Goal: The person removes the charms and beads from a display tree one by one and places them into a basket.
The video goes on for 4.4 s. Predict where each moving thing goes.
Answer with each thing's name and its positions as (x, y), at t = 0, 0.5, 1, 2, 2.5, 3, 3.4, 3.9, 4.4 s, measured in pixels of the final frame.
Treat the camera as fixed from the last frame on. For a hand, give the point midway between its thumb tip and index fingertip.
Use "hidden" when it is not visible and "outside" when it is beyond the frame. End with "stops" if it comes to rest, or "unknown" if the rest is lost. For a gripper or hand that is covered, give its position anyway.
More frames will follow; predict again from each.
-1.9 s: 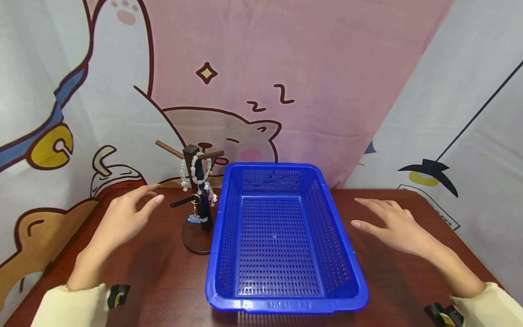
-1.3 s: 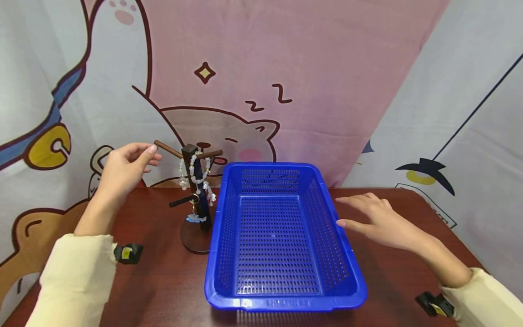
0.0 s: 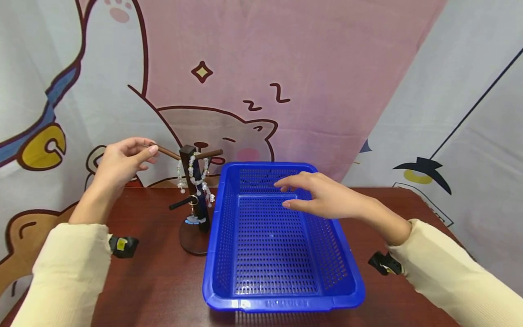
right hand: (285, 197) (252, 196) (231, 205) (205, 207) (204, 205) (197, 204) (194, 205) (196, 208) (199, 206)

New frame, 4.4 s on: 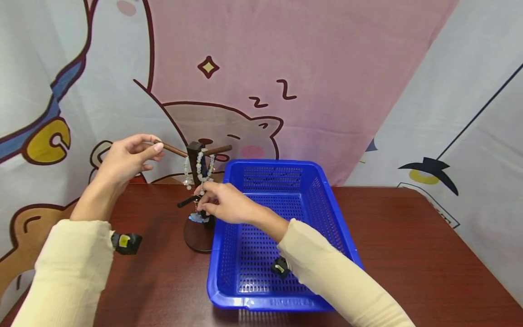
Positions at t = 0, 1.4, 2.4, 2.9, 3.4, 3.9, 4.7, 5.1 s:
blue shark keychain: (198, 213) (200, 213) (187, 224) (190, 226) (228, 212) (259, 205) (263, 216) (253, 228)
right hand: (204, 203) (204, 206) (191, 214) (194, 211) (229, 193) (261, 187) (266, 201) (263, 201)

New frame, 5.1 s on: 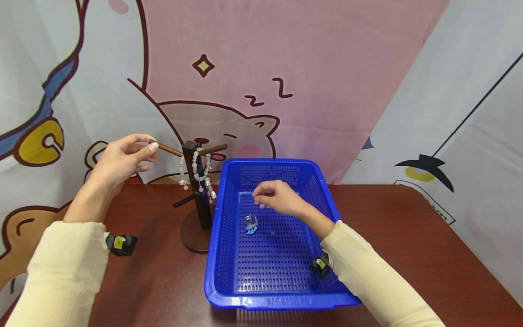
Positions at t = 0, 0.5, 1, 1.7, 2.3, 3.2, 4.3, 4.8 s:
white bead bracelet with pink bow: (201, 166) (201, 166) (201, 166) (201, 166) (201, 166) (202, 169) (216, 167) (225, 165)
right hand: (260, 200) (256, 200) (249, 196) (226, 184) (207, 178) (207, 181) (224, 176) (234, 173)

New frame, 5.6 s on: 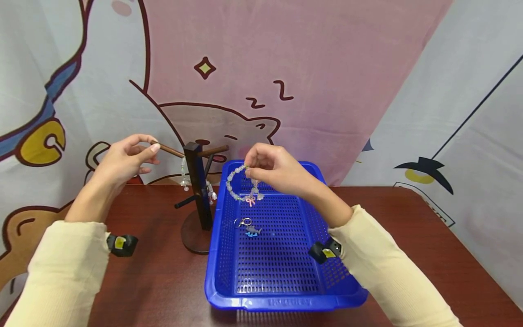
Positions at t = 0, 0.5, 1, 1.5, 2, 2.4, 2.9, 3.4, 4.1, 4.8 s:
white bead bracelet with pink bow: (242, 183) (250, 185) (255, 199) (258, 206) (258, 209) (252, 232) stops
right hand: (252, 172) (258, 177) (262, 191) (264, 199) (264, 203) (262, 205) (261, 205) (258, 201) (246, 169) (230, 150)

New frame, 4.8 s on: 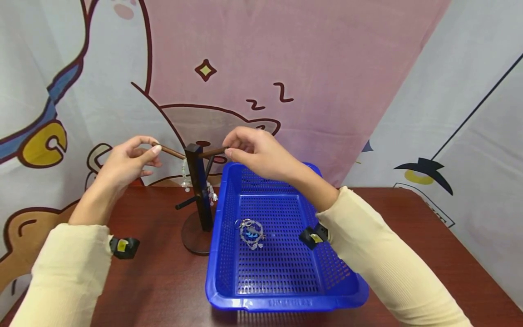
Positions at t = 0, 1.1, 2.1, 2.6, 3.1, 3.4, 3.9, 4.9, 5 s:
left hand: (166, 146) (175, 166) (189, 205) (187, 206) (180, 202) (174, 198) (172, 190) (174, 184) (174, 183)
right hand: (230, 151) (232, 152) (232, 152) (232, 153) (224, 160) (216, 165) (203, 173) (181, 183) (185, 182)

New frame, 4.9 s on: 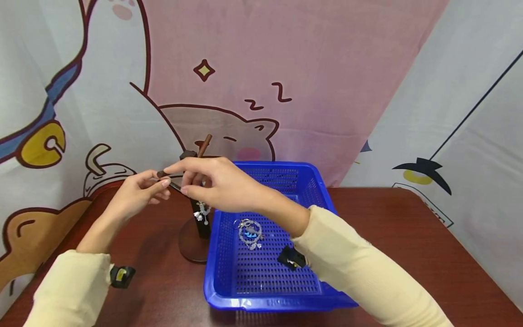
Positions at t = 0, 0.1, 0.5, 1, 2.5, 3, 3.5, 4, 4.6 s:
right hand: (179, 182) (183, 181) (210, 176) (236, 183) (218, 216) (214, 215) (211, 216) (210, 219) (212, 222)

